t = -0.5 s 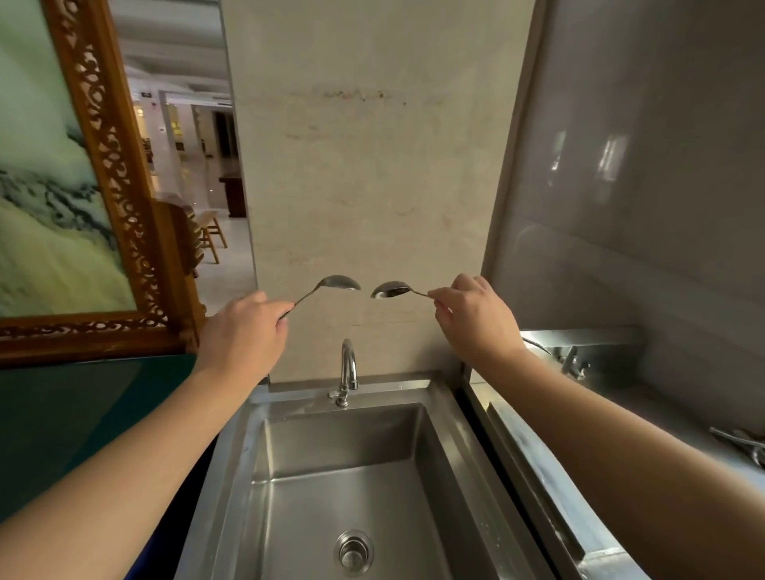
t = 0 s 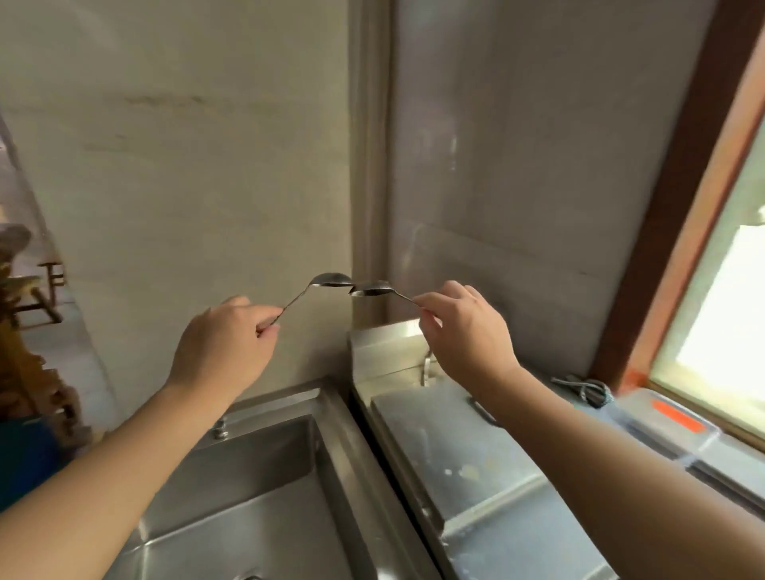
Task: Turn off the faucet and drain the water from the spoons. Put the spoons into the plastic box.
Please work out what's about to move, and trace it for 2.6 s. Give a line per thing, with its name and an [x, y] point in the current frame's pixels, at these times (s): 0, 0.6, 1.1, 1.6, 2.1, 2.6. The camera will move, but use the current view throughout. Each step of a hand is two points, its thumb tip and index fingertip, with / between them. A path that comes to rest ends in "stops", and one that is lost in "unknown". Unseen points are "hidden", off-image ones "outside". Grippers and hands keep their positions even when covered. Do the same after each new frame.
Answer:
metal soup spoon: [301, 294] [634, 399] [646, 416] [643, 423] [711, 407] [711, 407]
metal soup spoon: [399, 294] outside outside outside [736, 418] [685, 424]
left hand: [269, 326]/[275, 327] [644, 406]/[630, 401] [644, 427]/[627, 417] [632, 418]/[632, 422] [723, 412]/[711, 435] [657, 429]/[679, 443]
right hand: [428, 308]/[417, 304] outside outside outside [737, 414]/[745, 411] [704, 411]/[704, 423]

